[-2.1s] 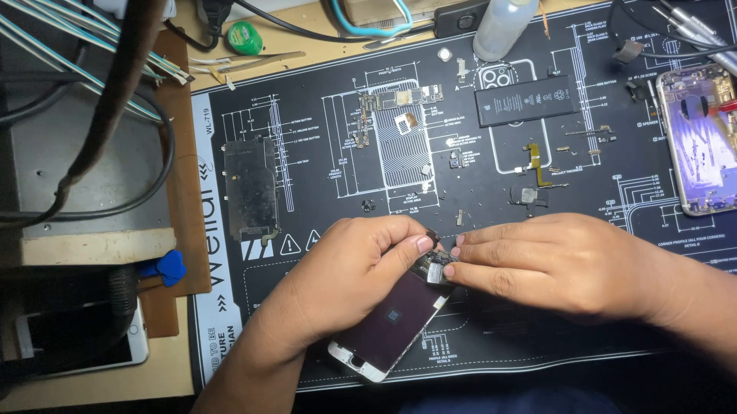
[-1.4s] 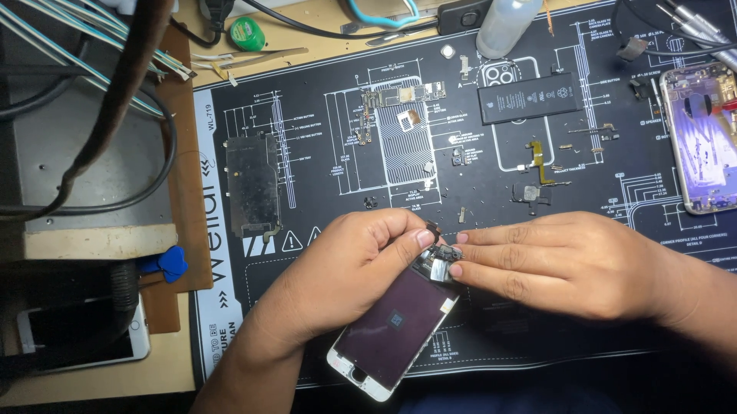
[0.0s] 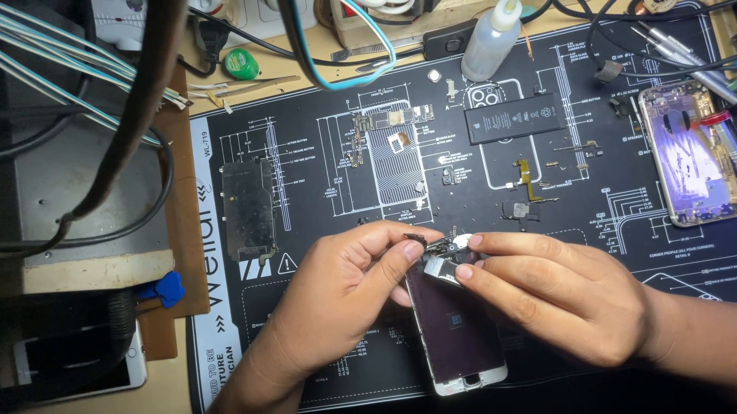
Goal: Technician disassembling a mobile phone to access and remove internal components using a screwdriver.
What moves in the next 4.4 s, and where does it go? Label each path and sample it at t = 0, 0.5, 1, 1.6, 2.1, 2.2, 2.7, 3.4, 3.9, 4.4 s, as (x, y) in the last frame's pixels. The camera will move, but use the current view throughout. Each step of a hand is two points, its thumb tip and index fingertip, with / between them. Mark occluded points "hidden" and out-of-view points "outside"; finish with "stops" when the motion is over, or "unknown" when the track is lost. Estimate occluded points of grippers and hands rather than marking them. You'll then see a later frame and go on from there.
white-framed phone screen assembly: (455, 316) (448, 305) (463, 315) (467, 310) (475, 297) (476, 297) (470, 300) (461, 276) (461, 253) (450, 275)
small black camera flex cable: (433, 244) (436, 244) (436, 241) (434, 239) (438, 236) (439, 236) (437, 245) (433, 242) (426, 253) (426, 274)
left hand: (419, 247)/(444, 242) (419, 248)/(443, 240) (419, 245)/(442, 235) (422, 245)/(445, 230) (424, 251)/(438, 222) (427, 255)/(441, 225) (434, 265)/(444, 232) (427, 257)/(440, 233) (426, 265)/(439, 236) (426, 289)/(432, 273)
right hand: (495, 294)/(470, 271) (511, 290)/(468, 259) (507, 303)/(473, 272) (508, 294)/(471, 265) (497, 285)/(466, 255) (478, 282)/(465, 251) (475, 284)/(463, 256) (471, 282)/(458, 251) (475, 288)/(467, 263) (467, 296)/(464, 278)

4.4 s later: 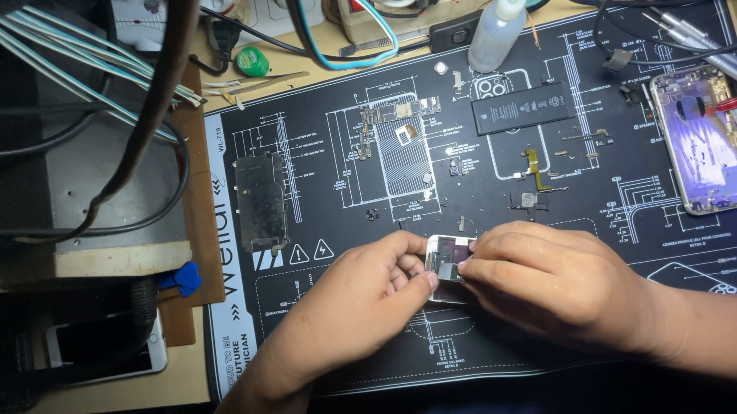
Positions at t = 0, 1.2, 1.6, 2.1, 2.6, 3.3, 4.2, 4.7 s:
white-framed phone screen assembly: (455, 265) (452, 269) (472, 269) (469, 268) (470, 268) (486, 266) (481, 274) (470, 289)
flat black pry tool with silver blade: (447, 271) (436, 288) (437, 291) (434, 289) (435, 288) (437, 291) (519, 214) (526, 205)
small black camera flex cable: (432, 263) (423, 276) (425, 274) (426, 272) (426, 273) (427, 273) (422, 260) (430, 223)
left hand: (431, 278)/(438, 263) (419, 295)/(430, 268) (423, 291)/(431, 264) (425, 290)/(431, 264) (418, 289)/(433, 266) (422, 289)/(434, 266) (415, 271)/(433, 249) (424, 242)/(430, 208)
right hand: (471, 285)/(468, 267) (471, 299)/(451, 289) (469, 303)/(458, 295) (473, 305)/(451, 291) (481, 305)/(451, 289) (477, 313)/(451, 295) (487, 259)/(486, 240) (485, 252)/(523, 228)

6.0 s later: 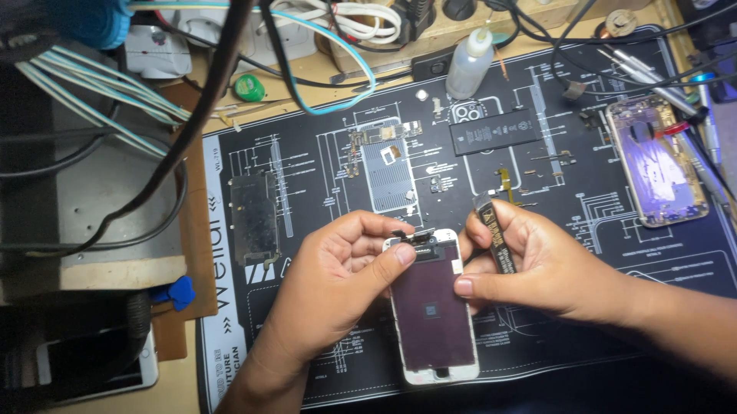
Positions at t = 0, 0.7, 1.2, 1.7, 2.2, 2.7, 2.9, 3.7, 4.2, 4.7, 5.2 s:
white-framed phone screen assembly: (431, 308) (410, 296) (406, 293) (381, 312) (377, 309) (370, 315) (371, 313) (367, 335) (382, 341) stops
flat black pry tool with silver blade: (494, 233) (615, 169) (626, 204) stops
slim metal spudger: hidden hidden hidden hidden hidden (702, 137) (661, 161) (510, 328) (480, 343) (477, 330) (476, 330)
red-capped screwdriver: (686, 124) (686, 124) (686, 124) (690, 124) (681, 184) (667, 186) stops
small black camera flex cable: (412, 238) (396, 227) (391, 225) (393, 251) (393, 253) (398, 261) (398, 256) (409, 276) (397, 276) stops
left hand: (410, 251)/(414, 234) (388, 240)/(393, 223) (384, 240)/(388, 221) (386, 252)/(396, 247) (382, 254)/(395, 248) (389, 259)/(395, 258) (389, 257)/(400, 251) (397, 272)/(403, 283) (389, 276)/(390, 286) stops
right hand: (462, 283)/(489, 248) (623, 187)/(642, 200) (701, 148)/(712, 158) (709, 131)/(694, 142) (695, 163)/(712, 176) (700, 176)/outside (676, 199)/(691, 199) (475, 333)/(457, 316) (459, 334)/(431, 320) (435, 317)/(421, 300) (434, 318)/(420, 297)

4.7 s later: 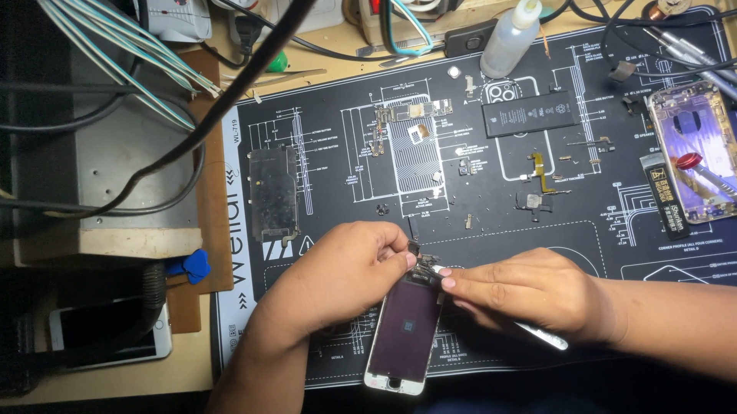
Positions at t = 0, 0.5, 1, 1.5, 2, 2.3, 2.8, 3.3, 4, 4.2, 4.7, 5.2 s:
white-framed phone screen assembly: (408, 327) (403, 327) (404, 330) (400, 329) (403, 329) (390, 329) (374, 327) (373, 330) (370, 330) stops
slim metal spudger: (507, 319) (506, 318) (432, 285) (512, 325) (431, 285) (514, 329) (521, 322) (518, 318) (518, 319) (519, 320) (516, 325) (521, 315)
left hand: (411, 257)/(407, 272) (408, 257)/(408, 273) (409, 256)/(405, 273) (409, 258)/(409, 272) (409, 256)/(409, 272) (412, 262)/(413, 274) (418, 265)/(420, 272) (418, 268)/(417, 278) (417, 268)/(416, 278) (416, 267)/(417, 277) (417, 265)/(425, 278) (418, 268)/(425, 278)
right hand: (461, 304)/(448, 285) (460, 305)/(447, 283) (477, 319)/(444, 299) (463, 309)/(445, 285) (478, 327)/(441, 303) (488, 312)/(456, 296) (482, 321)/(462, 305) (477, 314)/(459, 299) (480, 316)/(452, 297) (472, 316)/(453, 295) stops

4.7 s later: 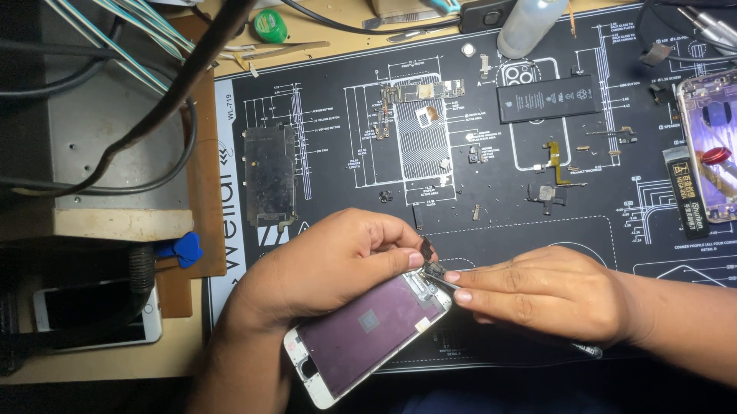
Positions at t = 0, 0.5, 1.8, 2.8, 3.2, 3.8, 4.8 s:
white-framed phone screen assembly: (367, 325) (367, 326) (373, 329) (376, 335) (374, 334) (378, 304) (385, 307)
slim metal spudger: (524, 322) (531, 313) (536, 314) (542, 322) (540, 310) (574, 315) (489, 306)
left hand: (422, 256)/(429, 269) (423, 259)/(429, 269) (424, 259)/(436, 273) (426, 265)/(436, 283) (429, 266)/(433, 283) (422, 248)/(430, 259) (428, 268)/(434, 268)
right hand: (481, 309)/(464, 291) (478, 309)/(460, 287) (478, 314)/(463, 290) (484, 322)/(471, 298) (483, 316)/(466, 291) (555, 324)/(496, 288) (451, 281)/(452, 272)

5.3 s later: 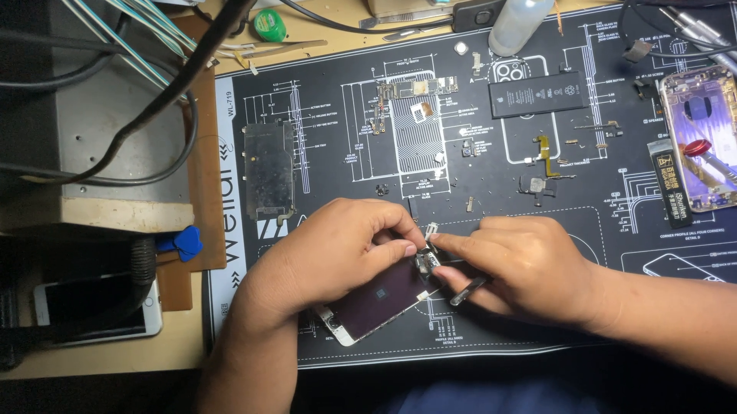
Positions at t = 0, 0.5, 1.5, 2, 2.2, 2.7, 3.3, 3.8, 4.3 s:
slim metal spudger: (469, 289) (474, 292) (487, 309) (471, 312) (469, 310) (483, 321) (491, 318) (505, 305) (542, 292)
small black camera flex cable: (424, 260) (418, 258) (424, 268) (424, 275) (426, 272) (322, 171) (320, 153) (323, 165) (348, 194)
left hand: (411, 245)/(420, 249) (405, 250)/(423, 239) (409, 259)/(411, 259) (417, 261)/(414, 265) (413, 264)/(413, 269) (306, 171)/(308, 164) (313, 143)/(309, 155) (312, 159)/(311, 180) (338, 187)/(337, 198)
right hand: (441, 270)/(438, 239) (452, 266)/(445, 246) (458, 274)/(458, 260) (443, 280)/(439, 259) (441, 280)/(442, 266) (446, 287)/(458, 278) (456, 286)/(466, 277) (469, 269)/(472, 260) (488, 253)/(488, 247)

